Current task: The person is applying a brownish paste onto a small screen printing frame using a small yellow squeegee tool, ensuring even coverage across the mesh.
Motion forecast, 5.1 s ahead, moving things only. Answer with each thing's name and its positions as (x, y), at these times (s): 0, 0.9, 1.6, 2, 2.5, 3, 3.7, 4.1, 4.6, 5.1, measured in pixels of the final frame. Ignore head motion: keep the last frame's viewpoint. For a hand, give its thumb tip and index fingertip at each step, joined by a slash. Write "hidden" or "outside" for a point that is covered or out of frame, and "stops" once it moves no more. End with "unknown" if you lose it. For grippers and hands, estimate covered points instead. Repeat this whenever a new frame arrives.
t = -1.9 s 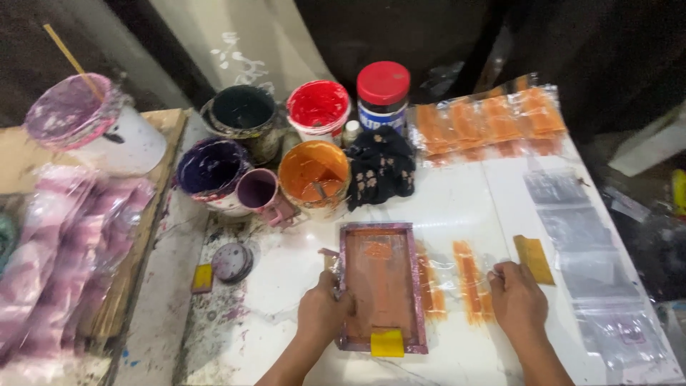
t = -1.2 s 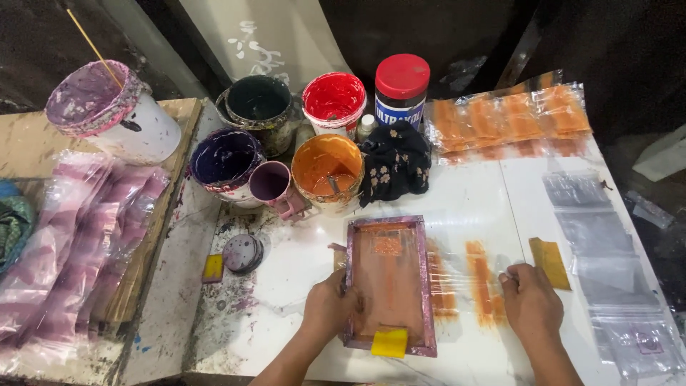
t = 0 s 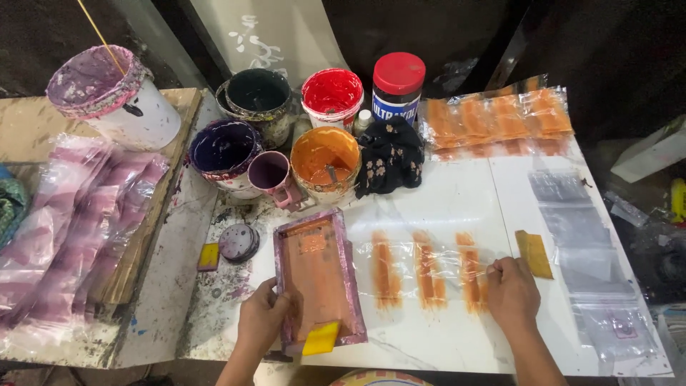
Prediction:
small purple-edged screen printing frame: (318, 280) (317, 282) (322, 282) (323, 283) (321, 284) (323, 283) (378, 277) (374, 269) (308, 279) (313, 281)
clear plastic strip with orange prints: (423, 273) (428, 269) (448, 266) stops
left hand: (285, 294)/(276, 280) (286, 294)/(277, 281) (288, 295)/(282, 280) (289, 296)/(281, 281) (288, 296)/(280, 284) (289, 295)/(280, 281) (343, 289)/(335, 270) (338, 283)/(331, 263) (271, 302)/(261, 287) (277, 301)/(268, 289)
right hand: (497, 269)/(494, 276) (503, 266)/(505, 255) (531, 253)/(534, 245) (535, 254)/(538, 247) (564, 278)/(569, 271) (543, 287)/(542, 274) (501, 296)/(502, 284) (470, 313)/(471, 299) (369, 319)/(371, 290) (371, 322)/(366, 291)

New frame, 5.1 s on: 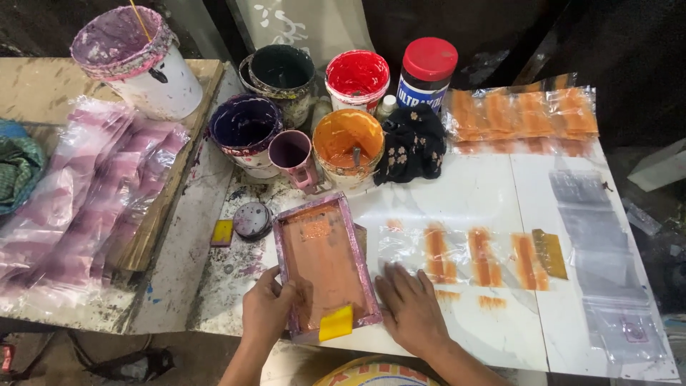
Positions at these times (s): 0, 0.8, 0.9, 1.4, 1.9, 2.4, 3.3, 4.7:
small purple-edged screen printing frame: (325, 264) (345, 267) (341, 267) (339, 266) (365, 261) (358, 263) (352, 263) (397, 260)
left hand: (289, 281)/(279, 269) (308, 279)/(299, 264) (305, 279)/(295, 265) (301, 280)/(293, 266) (327, 272)/(318, 254) (321, 274)/(311, 256) (315, 274)/(305, 258) (361, 269)/(351, 250)
right hand: (380, 308)/(378, 278) (372, 309)/(388, 275) (389, 288)/(388, 259) (383, 267)/(386, 233) (415, 292)/(415, 270) (398, 293)/(399, 254) (406, 281)/(398, 248) (441, 322)/(443, 298)

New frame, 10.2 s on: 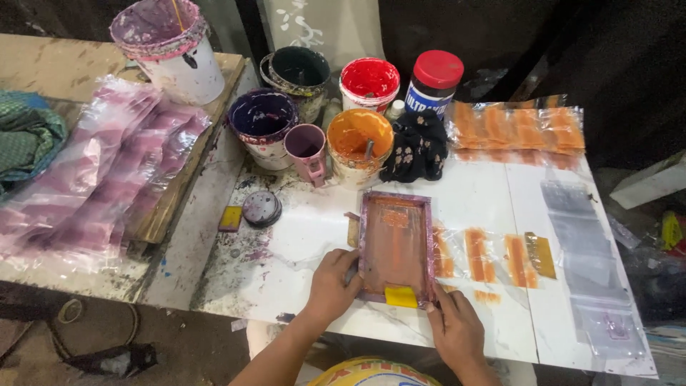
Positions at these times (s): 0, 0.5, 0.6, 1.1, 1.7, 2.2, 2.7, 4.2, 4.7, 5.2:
small yellow squeegee: (401, 296) (401, 296) (401, 296) (394, 295) (391, 285) (402, 205) (394, 220) (404, 279) (401, 209) (402, 214)
left hand: (360, 273)/(358, 252) (360, 276)/(357, 255) (362, 281)/(355, 252) (383, 296)/(364, 251) (387, 306)/(364, 240) (384, 300)/(364, 248) stops
right hand: (431, 307)/(437, 283) (431, 307)/(436, 285) (430, 307)/(436, 284) (400, 304)/(395, 291) (398, 289)/(398, 294) (408, 214)/(409, 210) (399, 225)/(404, 230) (409, 277)/(415, 282) (402, 218)/(409, 220) (406, 223)/(412, 222)

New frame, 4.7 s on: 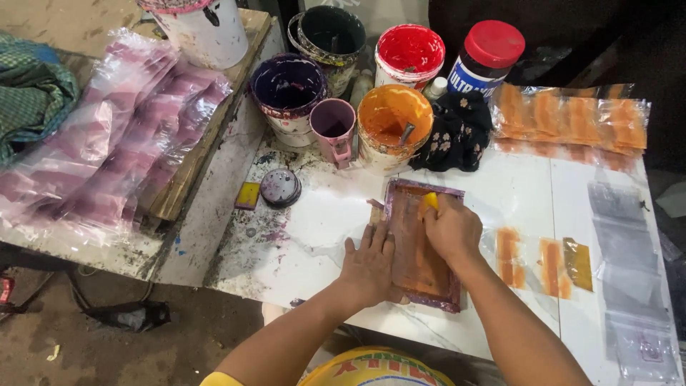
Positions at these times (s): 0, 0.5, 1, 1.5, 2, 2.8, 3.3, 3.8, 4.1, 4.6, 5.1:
small yellow squeegee: (431, 200) (431, 205) (419, 218) (412, 267) (432, 202) (426, 209) (409, 195) (403, 276) (420, 289) (431, 207) (426, 209)
right hand: (430, 210)/(437, 212) (434, 215)/(441, 214) (426, 224)/(429, 228) (416, 275)/(414, 270) (430, 209)/(433, 209) (430, 211)/(430, 209) (413, 198)/(414, 199) (407, 279)/(413, 282) (427, 287)/(431, 290) (431, 218)/(436, 212) (428, 219)/(433, 214)

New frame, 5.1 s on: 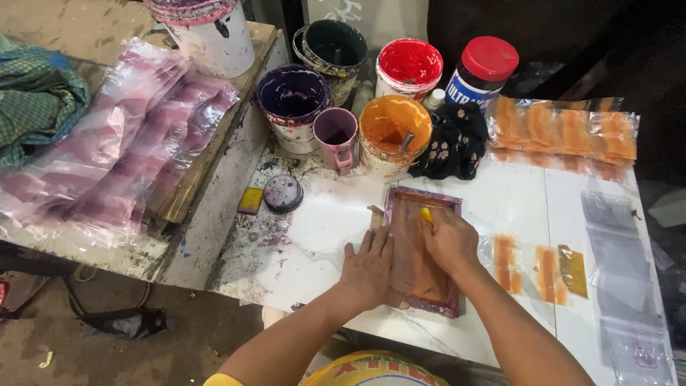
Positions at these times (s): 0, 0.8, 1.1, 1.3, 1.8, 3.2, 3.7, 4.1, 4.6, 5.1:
small yellow squeegee: (426, 216) (420, 241) (414, 283) (418, 273) (432, 211) (405, 238) (427, 293) (426, 223) (423, 216) (428, 201)
right hand: (428, 226)/(432, 221) (427, 245)/(427, 251) (427, 298)/(417, 283) (420, 280)/(421, 275) (432, 219)/(435, 212) (412, 241)/(411, 242) (428, 295)/(434, 294) (425, 231)/(431, 225) (424, 225)/(427, 221) (438, 207)/(437, 207)

